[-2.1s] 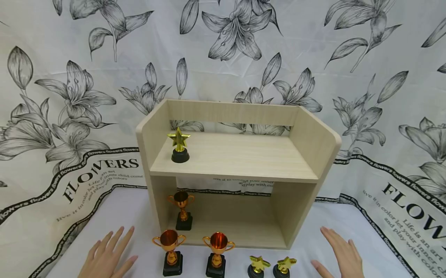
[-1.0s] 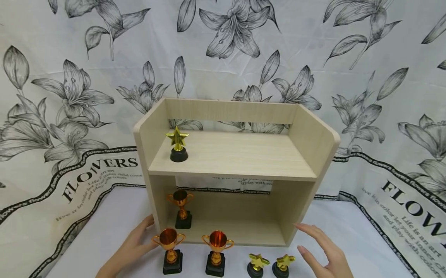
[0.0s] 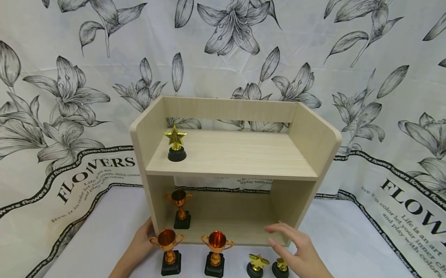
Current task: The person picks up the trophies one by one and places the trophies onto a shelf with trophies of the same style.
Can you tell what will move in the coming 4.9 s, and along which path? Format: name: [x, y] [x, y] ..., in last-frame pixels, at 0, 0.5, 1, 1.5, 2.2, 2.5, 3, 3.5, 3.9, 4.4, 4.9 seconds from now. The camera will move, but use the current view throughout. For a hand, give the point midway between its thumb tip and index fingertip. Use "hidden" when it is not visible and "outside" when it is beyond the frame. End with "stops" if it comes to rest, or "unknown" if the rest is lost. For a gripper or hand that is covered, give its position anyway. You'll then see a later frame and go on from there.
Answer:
gold star trophy: [256, 266] [256, 266] [256, 266] [256, 266] [255, 266] [255, 265] [254, 263] [254, 263] [253, 262] [254, 259] [254, 256]
right hand: [273, 234] [265, 244] [263, 252] [263, 254] [264, 257] [263, 255] [262, 253] [262, 252] [262, 251] [262, 248] [262, 245]

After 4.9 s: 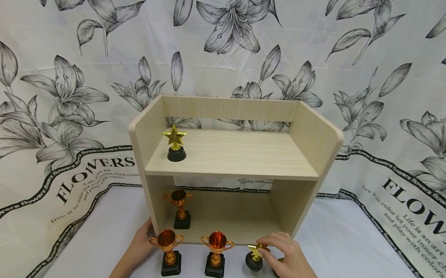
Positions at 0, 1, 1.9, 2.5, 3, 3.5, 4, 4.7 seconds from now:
gold star trophy: [255, 257] [260, 251] [258, 242] [255, 238] [253, 235] [251, 231] [249, 227] [247, 221]
right hand: [263, 246] [267, 241] [267, 231] [265, 226] [264, 222] [261, 218] [260, 214] [257, 207]

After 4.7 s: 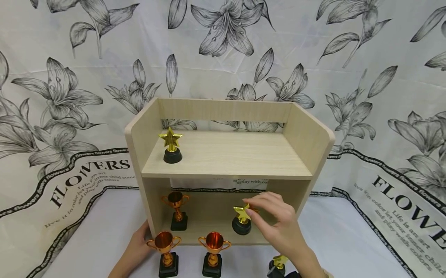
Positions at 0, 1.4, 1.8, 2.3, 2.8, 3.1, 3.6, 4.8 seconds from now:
gold star trophy: [242, 220] [240, 211] [238, 208] [237, 204] [237, 199] [236, 197] [234, 194] [230, 183]
right hand: [252, 207] [248, 197] [248, 194] [245, 190] [245, 185] [243, 182] [242, 180] [238, 168]

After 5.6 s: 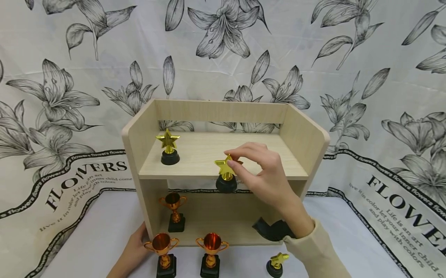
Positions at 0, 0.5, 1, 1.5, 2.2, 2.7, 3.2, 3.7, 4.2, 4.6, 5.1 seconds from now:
gold star trophy: [226, 175] [225, 164] [225, 157] [223, 150] stops
right hand: [233, 160] [233, 150] [233, 141] [232, 136] [231, 135] [233, 135] [232, 135] [235, 132] [242, 134] [247, 137] [253, 147]

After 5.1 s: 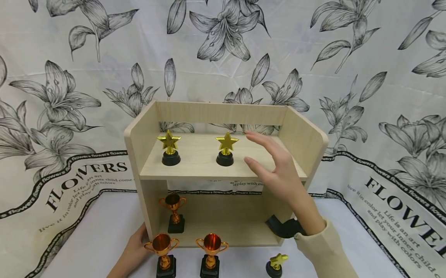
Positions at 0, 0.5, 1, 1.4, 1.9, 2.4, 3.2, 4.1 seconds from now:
right hand: [253, 148] [259, 159] [264, 169] [271, 178] [279, 190] [286, 200] [288, 212] [289, 222]

